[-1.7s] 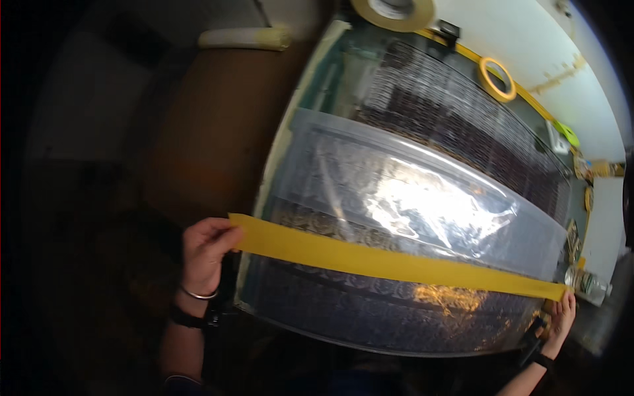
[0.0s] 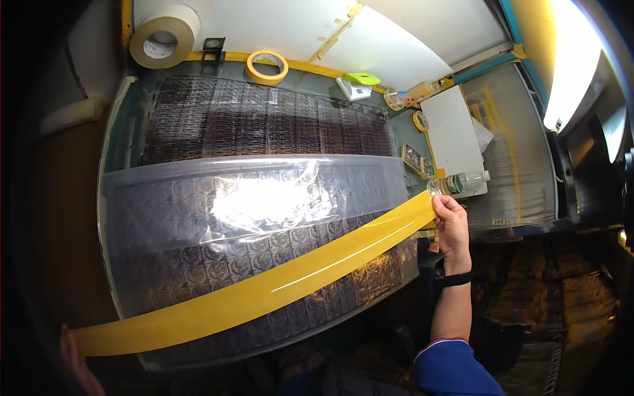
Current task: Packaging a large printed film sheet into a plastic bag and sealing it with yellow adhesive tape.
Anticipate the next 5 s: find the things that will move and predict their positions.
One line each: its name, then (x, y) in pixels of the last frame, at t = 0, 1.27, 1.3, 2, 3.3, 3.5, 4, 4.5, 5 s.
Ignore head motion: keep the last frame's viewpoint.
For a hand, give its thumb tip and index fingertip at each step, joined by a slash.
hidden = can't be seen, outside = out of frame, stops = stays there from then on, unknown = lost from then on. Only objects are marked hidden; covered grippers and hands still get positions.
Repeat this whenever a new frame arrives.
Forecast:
long yellow tape strip: (282, 286) (245, 251) (246, 249) (252, 245) (264, 251) (277, 248) (273, 250) (270, 250) (260, 246)
left hand: (67, 339)/(64, 325) (115, 272)/(118, 274) (116, 269)/(119, 271) (119, 262)/(122, 267) (101, 274)/(103, 274) (107, 268)/(112, 273) (105, 270)/(112, 281) (108, 278)/(108, 282) (96, 276)/(84, 273)
right hand: (436, 197)/(433, 197) (436, 186)/(436, 180) (437, 185)/(438, 178) (431, 189)/(432, 184) (406, 193)/(410, 189) (413, 195)/(418, 192) (406, 196)/(411, 193) (402, 197)/(410, 193) (401, 194)/(411, 195)

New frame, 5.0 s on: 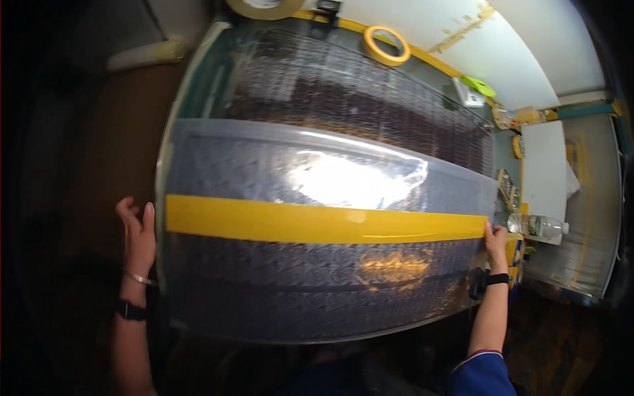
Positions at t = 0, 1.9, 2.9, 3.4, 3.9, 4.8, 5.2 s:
long yellow tape strip: (332, 225) (374, 202) stops
blue-handled scissors: hidden (515, 287) (515, 287) (515, 287) (515, 287) (500, 270) (499, 279)
left hand: (146, 206)/(133, 200) (195, 204)/(178, 174) (200, 196)/(182, 170) (210, 192)/(190, 165) (321, 328)/(337, 319) (362, 333)/(371, 332) (348, 343)/(355, 340)
right hand: (486, 222)/(494, 227) (438, 211)/(444, 201) unknown

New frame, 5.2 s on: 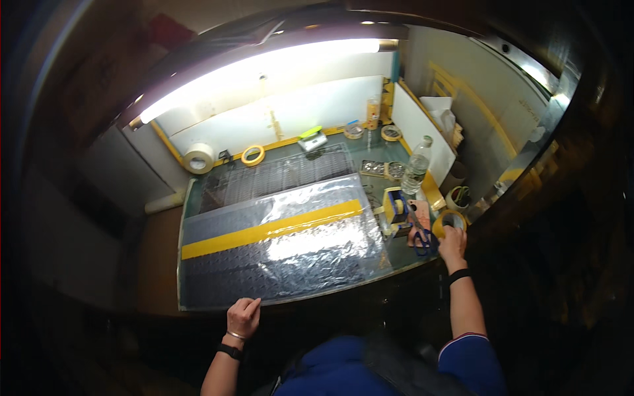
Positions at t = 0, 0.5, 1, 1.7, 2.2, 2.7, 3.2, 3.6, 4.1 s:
wide yellow tape roll: (449, 225) (321, 283) (269, 303) (267, 301) (267, 298) (266, 296) (270, 291) stops
left hand: (258, 306)/(259, 301) (283, 316)/(275, 287) (261, 317)/(250, 287) (264, 316)/(258, 313) (259, 311)/(258, 313) (256, 306)/(258, 308) (260, 301)/(259, 300) (261, 297)/(259, 295) (262, 297)/(259, 290)
right hand: (442, 239)/(446, 232) (331, 304)/(332, 289) (284, 326)/(282, 307) (279, 331)/(270, 303) (273, 325)/(270, 304) (271, 322)/(265, 296) (276, 317)/(274, 299) (273, 311)/(273, 296) (272, 313)/(268, 294)

